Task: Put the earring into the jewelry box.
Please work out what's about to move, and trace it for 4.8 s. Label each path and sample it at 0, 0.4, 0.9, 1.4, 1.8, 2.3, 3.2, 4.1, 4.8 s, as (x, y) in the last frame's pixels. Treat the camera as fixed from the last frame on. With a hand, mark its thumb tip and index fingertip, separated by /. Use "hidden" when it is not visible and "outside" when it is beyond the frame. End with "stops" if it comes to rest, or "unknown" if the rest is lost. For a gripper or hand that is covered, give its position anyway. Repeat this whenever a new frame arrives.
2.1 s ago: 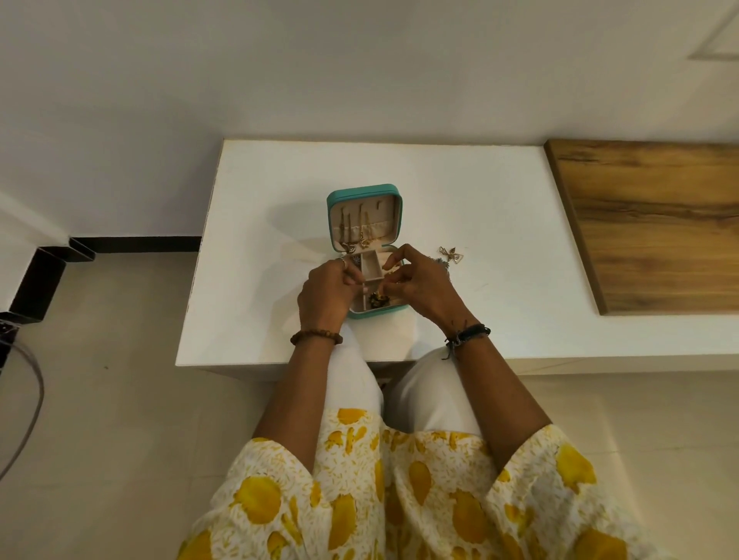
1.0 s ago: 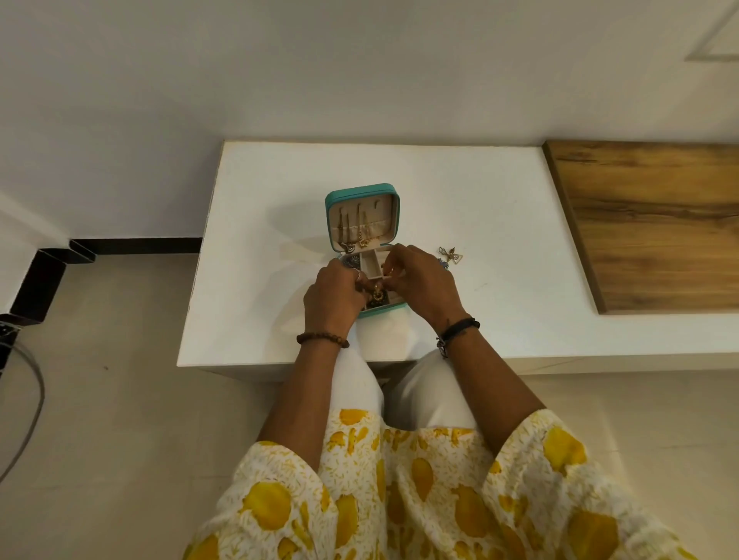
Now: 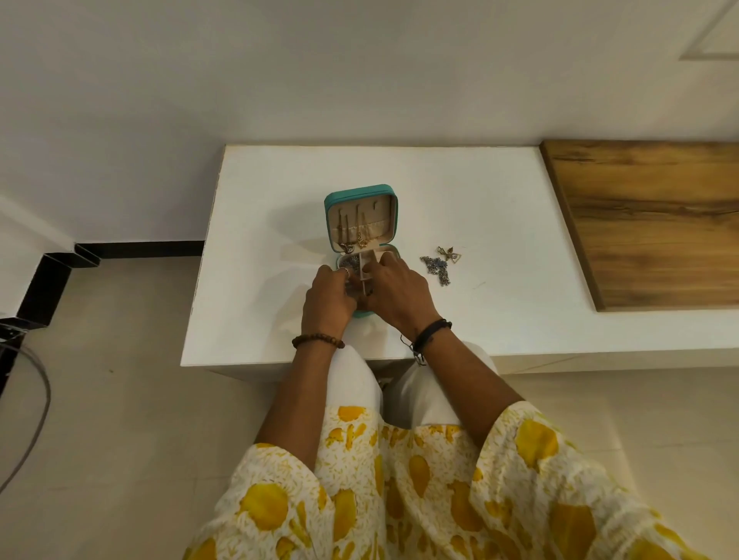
silver dangling earring: (442, 272) (442, 272) (442, 272) (442, 272) (442, 269) (437, 265) hidden (437, 275) (429, 263)
left hand: (352, 288)/(347, 274) (351, 290)/(347, 275) (414, 268)/(415, 265) (431, 267)/(434, 264) (432, 274)/(435, 268) (427, 274)/(432, 266) (433, 254)/(432, 245) (442, 261)/(435, 243) (419, 235)/(419, 226)
right hand: (351, 287)/(366, 257) (352, 292)/(367, 265) (422, 263)/(419, 257) (448, 278)/(450, 276) (452, 277)/(446, 279) (442, 273)/(444, 285) (455, 259)/(440, 265) (449, 249)/(444, 249) (448, 256)/(437, 249)

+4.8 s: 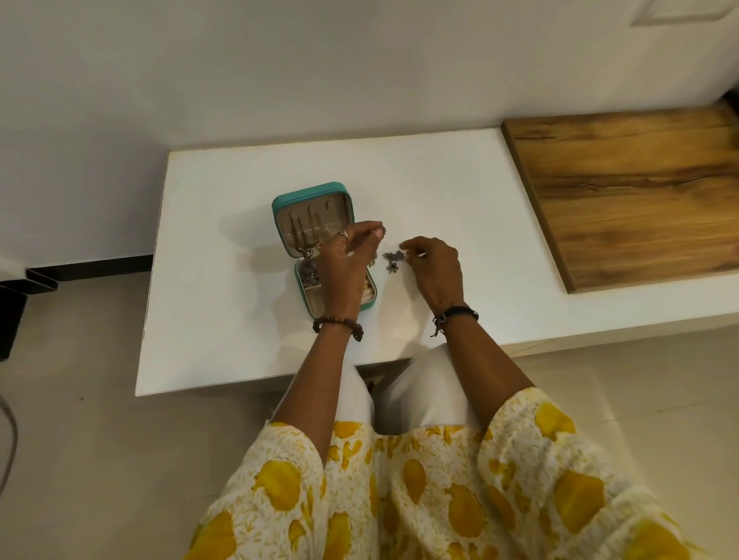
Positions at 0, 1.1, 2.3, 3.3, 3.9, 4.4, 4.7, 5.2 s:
silver dangling earring: (394, 260) (388, 266) (401, 254) (402, 243) (395, 240) stops
left hand: (376, 233)/(376, 224) (384, 239)/(386, 235) (396, 247)/(393, 239) (386, 241)/(386, 234) (387, 237)/(385, 232) (385, 237)/(383, 233) stops
right hand: (412, 251)/(401, 245) (396, 259)/(393, 257) (403, 244)/(404, 230) (406, 233)/(400, 228) (405, 236)/(397, 228) (392, 250)/(393, 231) (393, 245)/(394, 225) (393, 236)/(393, 228)

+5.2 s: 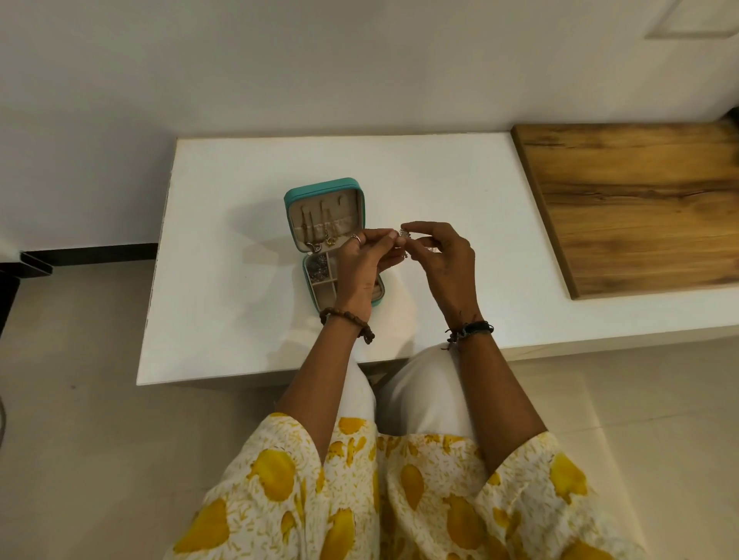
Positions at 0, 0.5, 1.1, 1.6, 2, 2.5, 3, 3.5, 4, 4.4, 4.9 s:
silver dangling earring: (384, 254) (372, 243) (317, 269) (316, 289) (317, 294) (318, 299) stops
silver dangling earring: (404, 240) (392, 256) (330, 268) (324, 284) (326, 293) (325, 295) stops
gold butterfly earring: hidden hidden (426, 249) (426, 249) (426, 249) (426, 249) (426, 249) (426, 249) (426, 245) (427, 242) (348, 244)
left hand: (391, 235)/(393, 233) (370, 234)/(368, 231) (318, 255)/(313, 255) (314, 273)/(309, 274) (314, 286)/(312, 285) (322, 298)/(313, 285) (315, 284)/(311, 282) (380, 262)/(383, 262) (420, 240)/(417, 243) (419, 239)/(417, 243) (328, 243)/(332, 231)
right hand: (405, 235)/(405, 227) (390, 240)/(399, 237) (332, 251)/(332, 247) (324, 264)/(329, 266) (329, 282)/(331, 284) (334, 284)/(329, 284) (336, 279)/(336, 278) (389, 260)/(389, 261) (435, 238)/(430, 234) (443, 235)/(435, 235) (367, 241)/(362, 242)

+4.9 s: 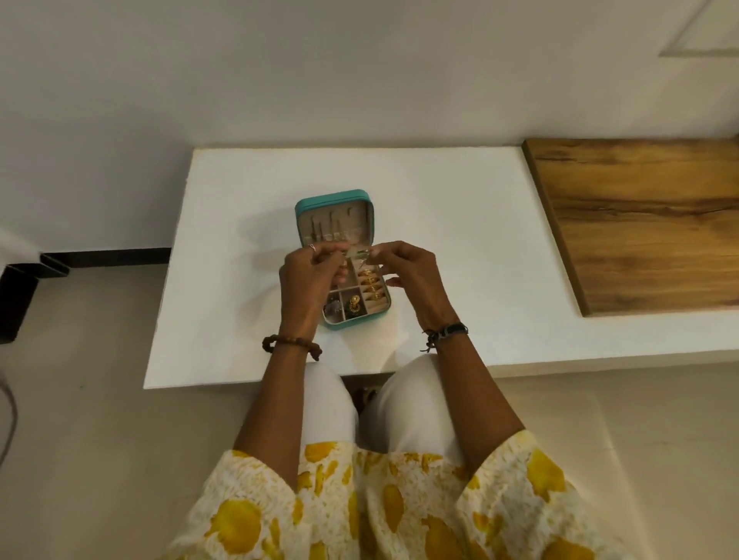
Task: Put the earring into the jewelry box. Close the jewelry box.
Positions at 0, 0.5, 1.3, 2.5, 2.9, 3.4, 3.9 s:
teal jewelry box: (343, 254) (343, 254) (343, 254) (345, 274) (349, 286) (351, 286) (360, 275)
gold butterfly earring: (357, 255) (339, 266) (348, 259) (342, 278) hidden hidden hidden
left hand: (337, 253)/(341, 242) (335, 259)/(335, 248) (344, 251)/(335, 255) (292, 233)/(306, 239) (324, 272)/(310, 246) (336, 271)/(319, 273) (337, 250)/(347, 241)
right hand: (376, 253)/(371, 254) (347, 261)/(344, 259) (350, 263)/(352, 249) (393, 220)/(375, 228) (387, 280)/(383, 260) (372, 293)/(376, 276) (381, 227)/(372, 213)

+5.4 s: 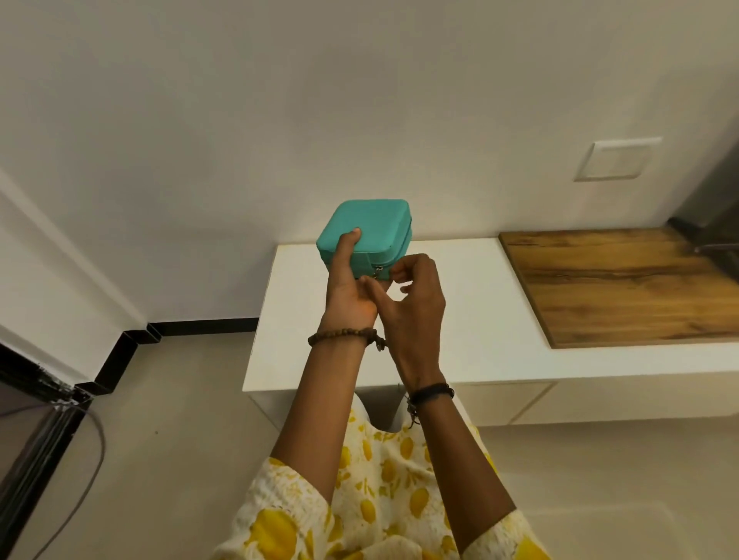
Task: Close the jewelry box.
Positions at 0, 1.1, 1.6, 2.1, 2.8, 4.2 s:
teal jewelry box: (366, 236) (354, 235) (376, 254) (371, 254) (368, 262) (373, 288)
left hand: (364, 232)/(369, 227) (350, 233)/(346, 226) (359, 243)/(368, 240) (367, 243)/(364, 244) (354, 254)/(359, 247) (367, 283)/(372, 261)
right hand: (367, 275)/(391, 271) (397, 260)/(402, 262) (432, 243)/(430, 247) (400, 274)/(401, 271) (422, 264)/(421, 266) (422, 258)/(425, 250)

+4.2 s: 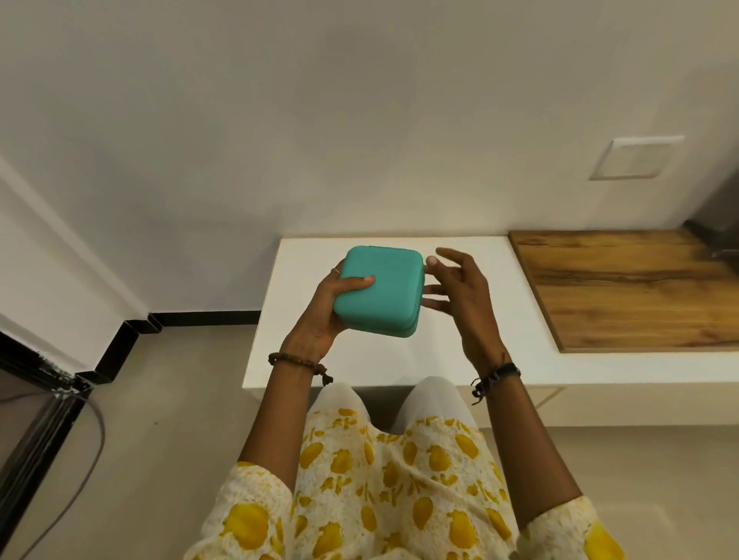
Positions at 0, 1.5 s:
teal jewelry box: (380, 290) (357, 282)
left hand: (374, 285)/(379, 261) (348, 300)/(335, 286)
right hand: (433, 260)/(435, 251) (367, 298)/(378, 283)

